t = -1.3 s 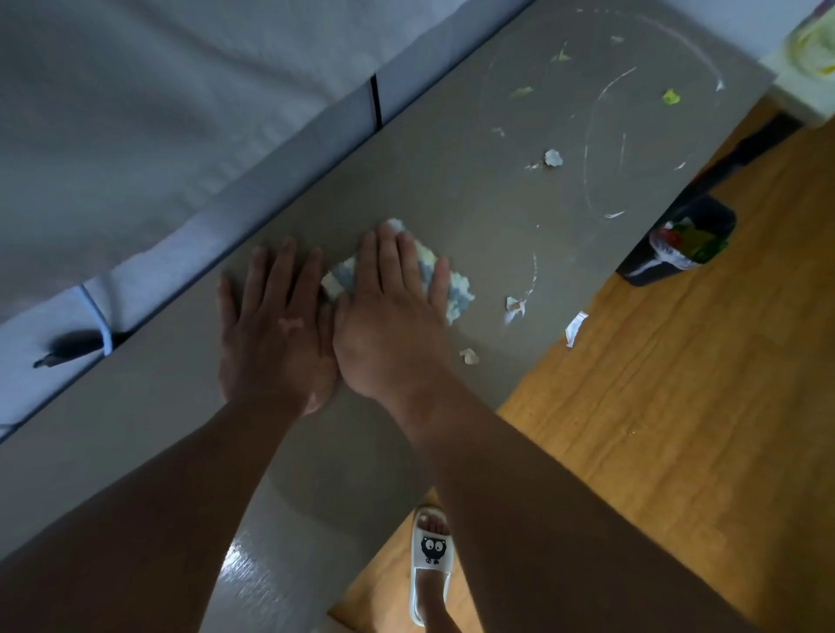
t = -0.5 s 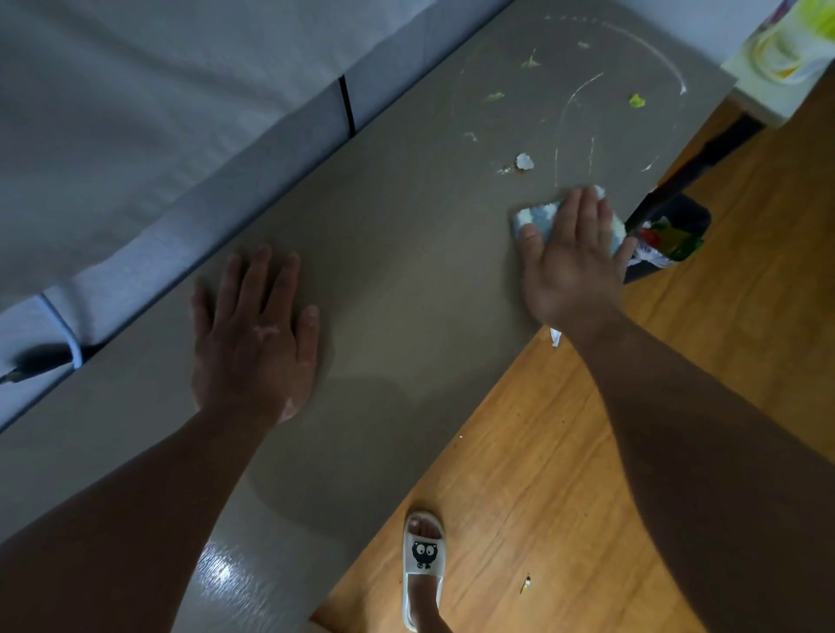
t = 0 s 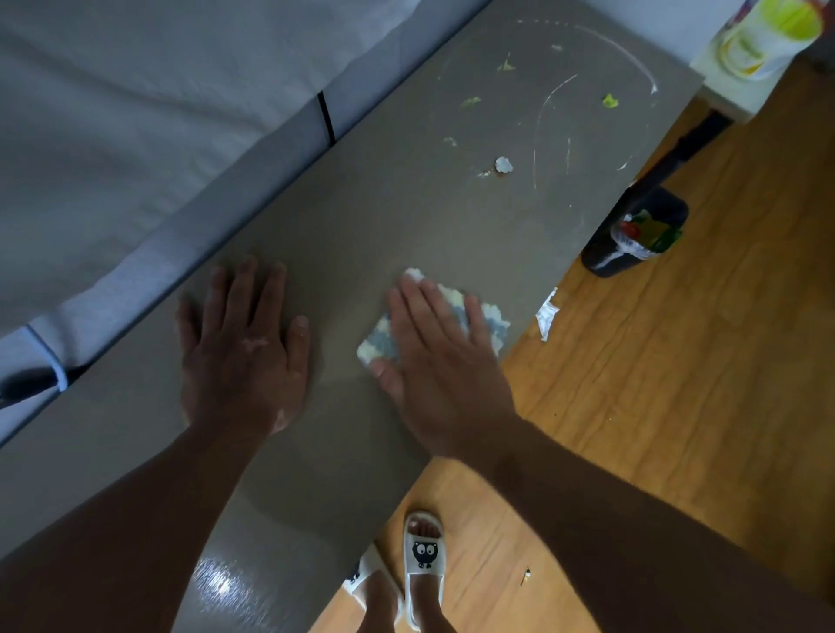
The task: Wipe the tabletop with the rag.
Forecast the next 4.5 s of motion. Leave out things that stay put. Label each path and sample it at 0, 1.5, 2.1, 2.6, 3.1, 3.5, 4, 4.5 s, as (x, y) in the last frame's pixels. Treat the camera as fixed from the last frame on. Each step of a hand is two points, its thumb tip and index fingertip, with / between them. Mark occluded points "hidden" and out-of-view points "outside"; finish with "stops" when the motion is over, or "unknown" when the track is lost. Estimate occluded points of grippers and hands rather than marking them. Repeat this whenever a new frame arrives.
blue and white striped rag: (432, 329) (543, 148) (458, 148) (469, 132) (487, 61) (463, 110) (545, 141) (538, 233)
left hand: (294, 317)/(266, 269) (389, 240)/(343, 198) (385, 241)/(344, 204) (387, 237)/(342, 201) (388, 238)/(340, 203) (388, 237)/(341, 199) (393, 224)/(345, 183) (392, 228)/(343, 191)
right hand: (381, 354)/(403, 293) (498, 136)/(531, 106) (418, 165)/(417, 126) (426, 139)/(444, 100) (446, 65)/(457, 30) (418, 114)/(433, 76) (501, 142)/(521, 107) (496, 255)/(503, 208)

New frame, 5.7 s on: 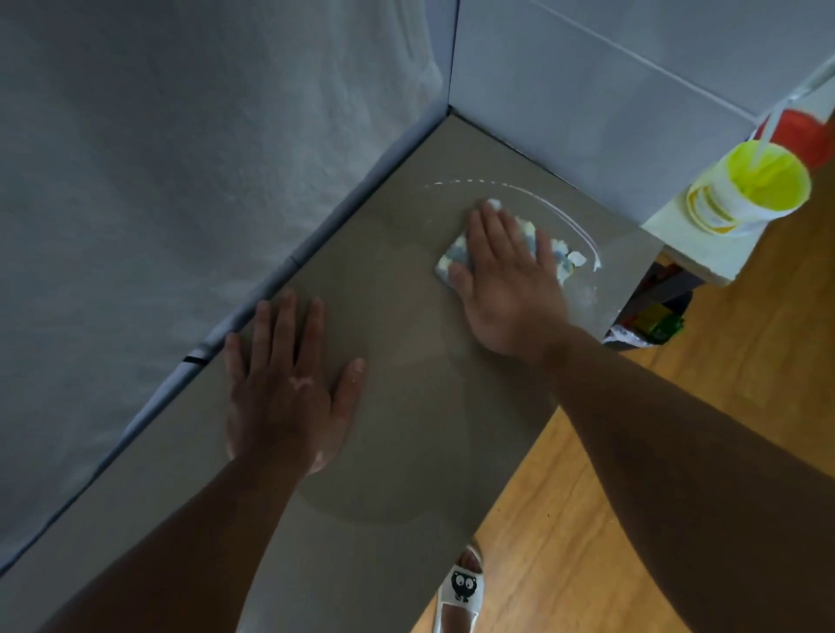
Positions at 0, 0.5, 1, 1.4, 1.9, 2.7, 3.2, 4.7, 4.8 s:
blue and white striped rag: (505, 257) (401, 290) (478, 165) (531, 208) (612, 269) (566, 280) (482, 400) outside outside
left hand: (350, 358)/(305, 309) (353, 355)/(307, 305) (351, 358)/(305, 306) (351, 358)/(303, 309) (351, 360)/(303, 307) (351, 359)/(305, 306) (352, 359)/(306, 305) outside outside
right hand: (458, 262)/(477, 215) (356, 316)/(360, 257) (429, 163)/(462, 122) (481, 199)/(518, 158) (570, 267)/(621, 236) (512, 282)/(541, 233) (420, 417)/(450, 352) outside outside

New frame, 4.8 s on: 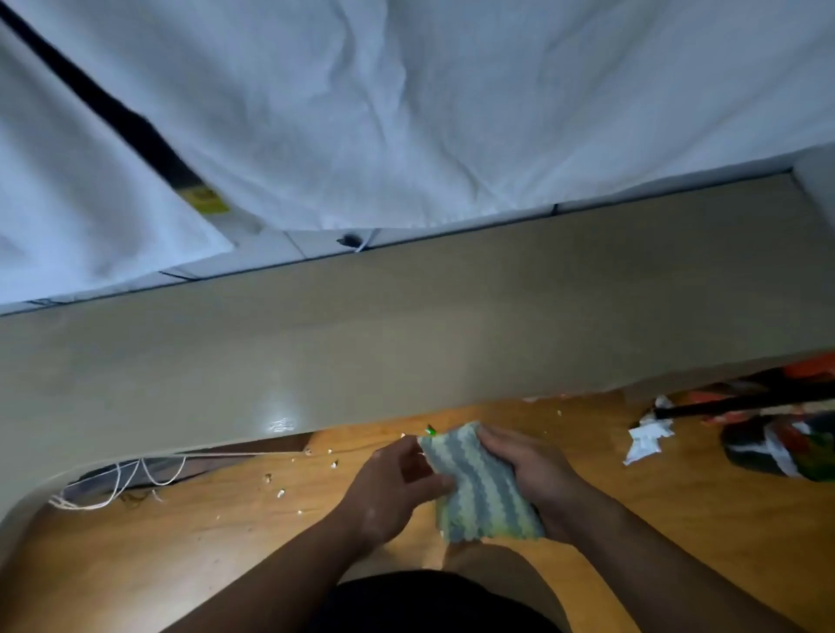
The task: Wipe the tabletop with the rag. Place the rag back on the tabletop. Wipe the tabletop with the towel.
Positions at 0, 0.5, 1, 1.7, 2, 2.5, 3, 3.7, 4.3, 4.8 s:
blue and white striped rag: (479, 484) outside outside outside outside outside outside outside stops
left hand: (448, 489)/(440, 461) outside/(103, 608) outside outside outside outside outside outside outside outside
right hand: (477, 424)/(456, 431) (136, 600)/(128, 586) outside outside outside outside outside outside outside outside

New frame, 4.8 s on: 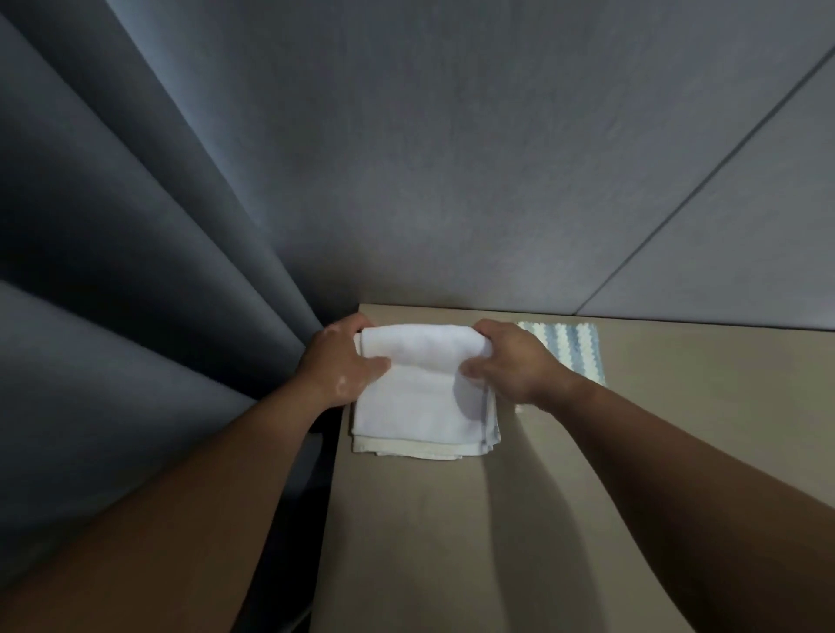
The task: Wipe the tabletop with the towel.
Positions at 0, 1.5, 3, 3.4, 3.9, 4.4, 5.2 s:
folded white towel: (424, 389) (440, 457) (431, 546) (396, 365) (378, 515) outside outside
left hand: (387, 359)/(374, 342) (343, 431)/(341, 402) (314, 615)/(298, 582) (310, 608)/(296, 579) (287, 615)/(288, 581) (289, 596)/(285, 563) (409, 573)/(394, 512)
right hand: (466, 366)/(469, 350) (371, 474)/(384, 414) (371, 567)/(368, 510) (342, 367)/(348, 333) (310, 532)/(325, 462) outside outside/(534, 573)

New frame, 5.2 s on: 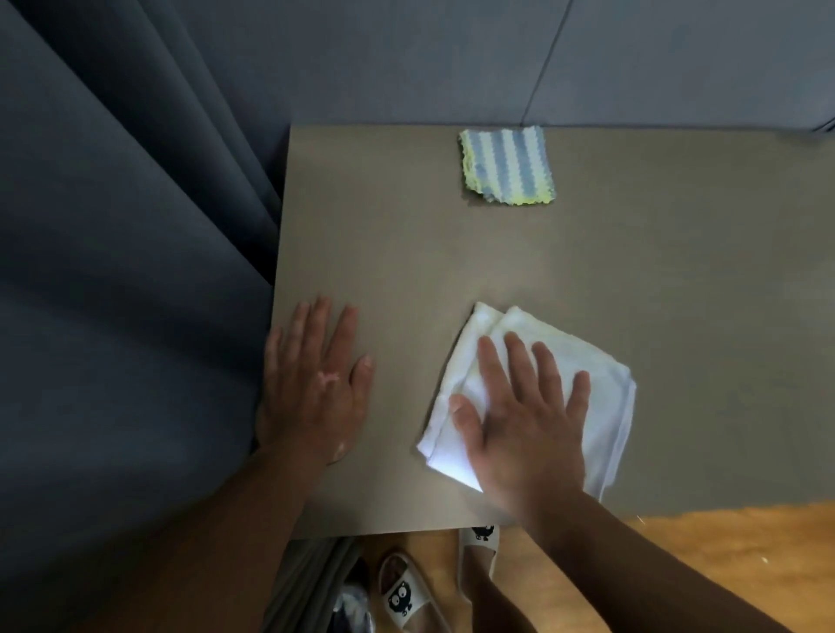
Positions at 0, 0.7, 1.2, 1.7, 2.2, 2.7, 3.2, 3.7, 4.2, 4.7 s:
folded white towel: (530, 405) (480, 279) (634, 254) (580, 343) (603, 367) (634, 337) (555, 460) (751, 406) (668, 389) (640, 220)
left hand: (362, 355)/(344, 312) (379, 320)/(356, 278) (441, 285)/(416, 243) (442, 283)/(417, 239) (446, 314)/(414, 268) (451, 331)/(417, 280) (445, 326)/(416, 278) (447, 327)/(417, 278) (463, 324)/(429, 287) (569, 256)/(538, 223)
right hand: (461, 393)/(487, 348) (421, 282)/(431, 229) (581, 232)/(597, 202) (504, 331)/(537, 281) (546, 339)/(552, 315) (548, 341)/(591, 276) (479, 457)/(505, 412) (700, 347)/(732, 334) (606, 371)/(621, 336) (589, 201)/(596, 178)

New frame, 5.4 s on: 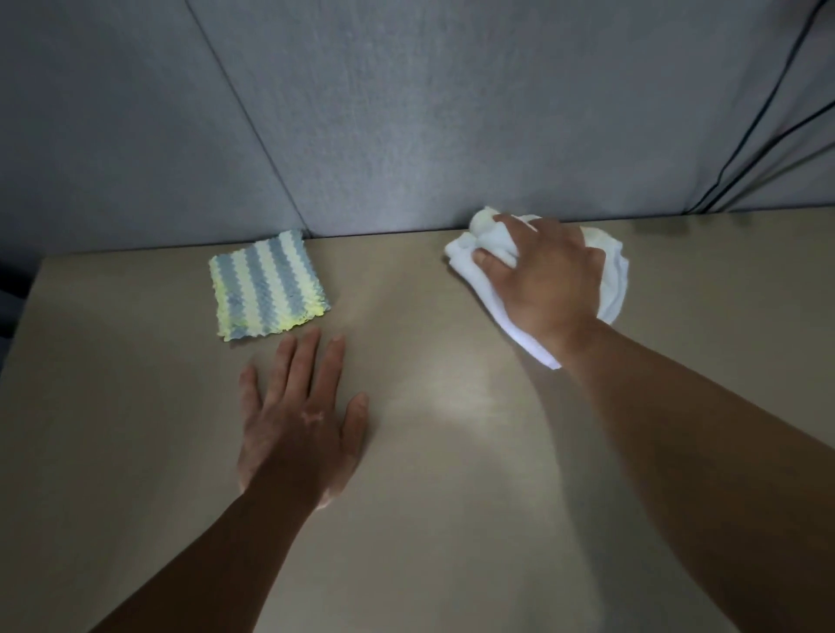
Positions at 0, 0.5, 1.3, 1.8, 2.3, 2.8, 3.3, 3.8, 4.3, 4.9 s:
folded white towel: (540, 278) (605, 305) (526, 374) (521, 330) (484, 574) (586, 399) outside (723, 469) outside outside
left hand: (354, 394)/(329, 345) (355, 394)/(329, 341) (354, 396)/(330, 343) (355, 393)/(334, 340) (355, 388)/(338, 340) (355, 387)/(340, 341) (443, 422)/(417, 368) (467, 413)/(446, 356) (467, 413)/(448, 359) (523, 414)/(506, 358)
right hand: (482, 250)/(500, 231) (554, 264)/(582, 258) (466, 342)/(494, 312) (459, 299)/(486, 275) (408, 560)/(443, 503) (528, 350)/(563, 340) outside/(470, 593) (683, 406)/(711, 399) (465, 618)/(509, 574) (786, 589)/(832, 571)

